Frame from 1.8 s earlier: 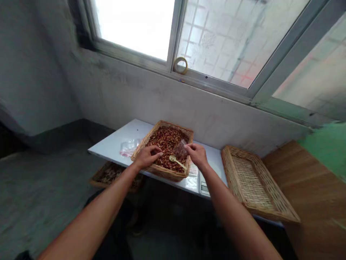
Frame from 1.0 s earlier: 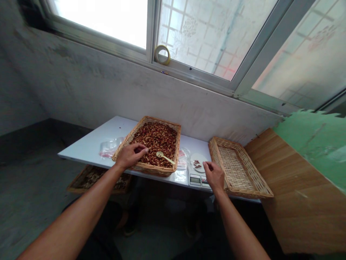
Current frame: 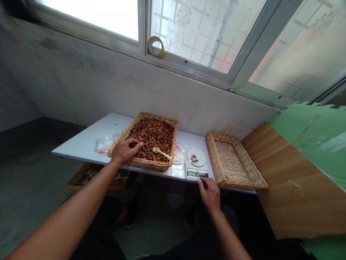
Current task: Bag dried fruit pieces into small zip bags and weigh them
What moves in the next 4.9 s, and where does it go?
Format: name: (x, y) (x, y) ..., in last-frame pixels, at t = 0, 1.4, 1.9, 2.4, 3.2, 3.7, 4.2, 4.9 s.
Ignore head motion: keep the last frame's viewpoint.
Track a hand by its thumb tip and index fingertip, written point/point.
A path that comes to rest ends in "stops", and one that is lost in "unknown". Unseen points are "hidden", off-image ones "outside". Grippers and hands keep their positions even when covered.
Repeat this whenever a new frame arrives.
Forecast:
small clear zip bag: hidden hidden hidden hidden (181, 162) (181, 162) (185, 169) (176, 190)
left hand: (142, 143)/(140, 145) (142, 144)/(139, 145) (142, 144)/(139, 145) (141, 144)/(139, 145) (148, 152)/(146, 154) (181, 188)/(180, 172) (180, 168)/(186, 167) (175, 183)/(170, 188)
right hand: (201, 182)/(200, 179) (200, 176)/(201, 167) (179, 178)/(176, 176) (179, 168)/(179, 171) (183, 162)/(182, 161) (185, 159)/(184, 159) (194, 163)/(195, 160) (181, 184)/(181, 174)

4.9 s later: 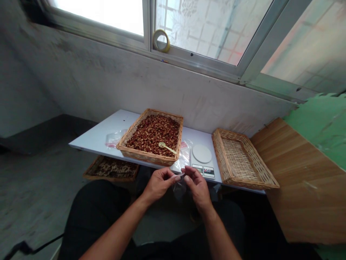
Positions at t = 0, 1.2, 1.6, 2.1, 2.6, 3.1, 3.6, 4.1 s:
small clear zip bag: (180, 183) (170, 183) (173, 188) (170, 184) (169, 180) (170, 185) (155, 180) (150, 175)
left hand: (179, 177)/(175, 181) (171, 184)/(166, 191) (176, 193)/(175, 186) (167, 185)/(167, 188) (164, 186)/(166, 190) (163, 199)/(167, 173) (160, 187)/(160, 170) (155, 183)/(157, 164)
right hand: (185, 178)/(186, 168) (174, 182)/(173, 184) (176, 182)/(175, 183) (176, 184)/(174, 186) (171, 182)/(172, 183) (170, 181)/(169, 183) (157, 179)/(159, 177) (156, 174)/(157, 167)

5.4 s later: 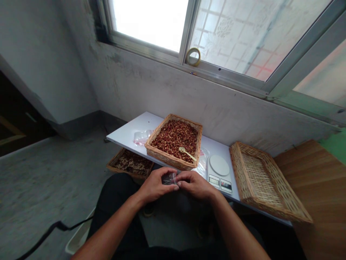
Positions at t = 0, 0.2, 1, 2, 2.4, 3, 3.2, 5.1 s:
small clear zip bag: (170, 179) (169, 179) (170, 176) (171, 169) (172, 174) (173, 163) (165, 146) (165, 137)
left hand: (178, 187)/(178, 174) (177, 185)/(176, 173) (173, 182)/(174, 163) (168, 170)/(166, 159) (178, 178)/(182, 171) (173, 166)/(174, 160) (168, 149)/(168, 141) (170, 140)/(168, 134)
right hand: (179, 185)/(172, 186) (178, 186)/(173, 183) (177, 187)/(173, 168) (181, 187)/(180, 166) (177, 189)/(173, 177) (182, 168)/(180, 160) (190, 158)/(190, 154) unknown

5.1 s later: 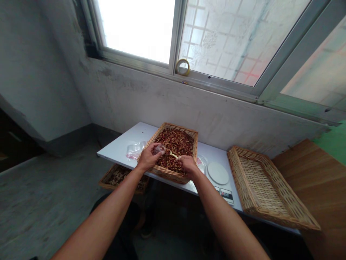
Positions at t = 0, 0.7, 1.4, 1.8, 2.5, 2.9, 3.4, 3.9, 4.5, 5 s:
small clear zip bag: (159, 149) (160, 152) (158, 148) (156, 148) (156, 148) (158, 150) (160, 152) (159, 152) (161, 153) (170, 154)
pale yellow spoon: hidden (171, 150) (177, 145) (177, 159) (173, 157) (175, 153) (171, 147) (176, 152) (178, 159) (179, 165)
left hand: (164, 152)/(162, 145) (167, 157)/(165, 147) (165, 150)/(162, 146) (163, 148)/(159, 145) (163, 149)/(159, 145) (164, 152)/(160, 147) (166, 154)/(161, 148) (166, 153)/(162, 148) (164, 158)/(162, 147) (164, 155)/(164, 154)

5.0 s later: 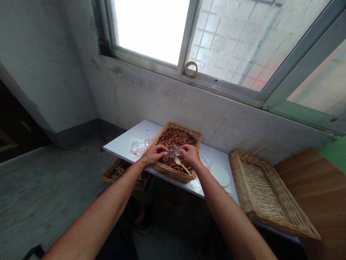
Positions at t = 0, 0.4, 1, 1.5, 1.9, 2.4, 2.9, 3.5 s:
small clear zip bag: (174, 152) (193, 147) (217, 172) (220, 176) (220, 176) (217, 174) (249, 176) hidden
right hand: (181, 150)/(178, 149) (200, 143)/(198, 143) (218, 169)/(219, 169) (239, 174)/(236, 179) (231, 180)/(230, 181) (214, 179)/(215, 171) (255, 174)/(250, 171) (257, 207)/(259, 203)

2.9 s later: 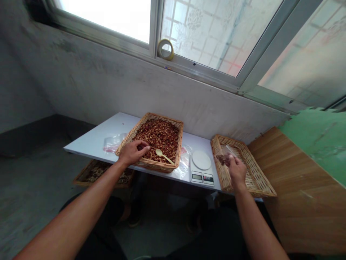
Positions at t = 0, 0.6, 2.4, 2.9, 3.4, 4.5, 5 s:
small empty clear zip bag: hidden hidden hidden (186, 172) (193, 178) (174, 201) (160, 202)
right hand: (231, 155)/(227, 153) (233, 183)/(235, 179) (185, 179)/(182, 179) (186, 168)/(186, 173) (199, 174)/(195, 175) (178, 203)/(176, 203) (199, 228)/(195, 219)

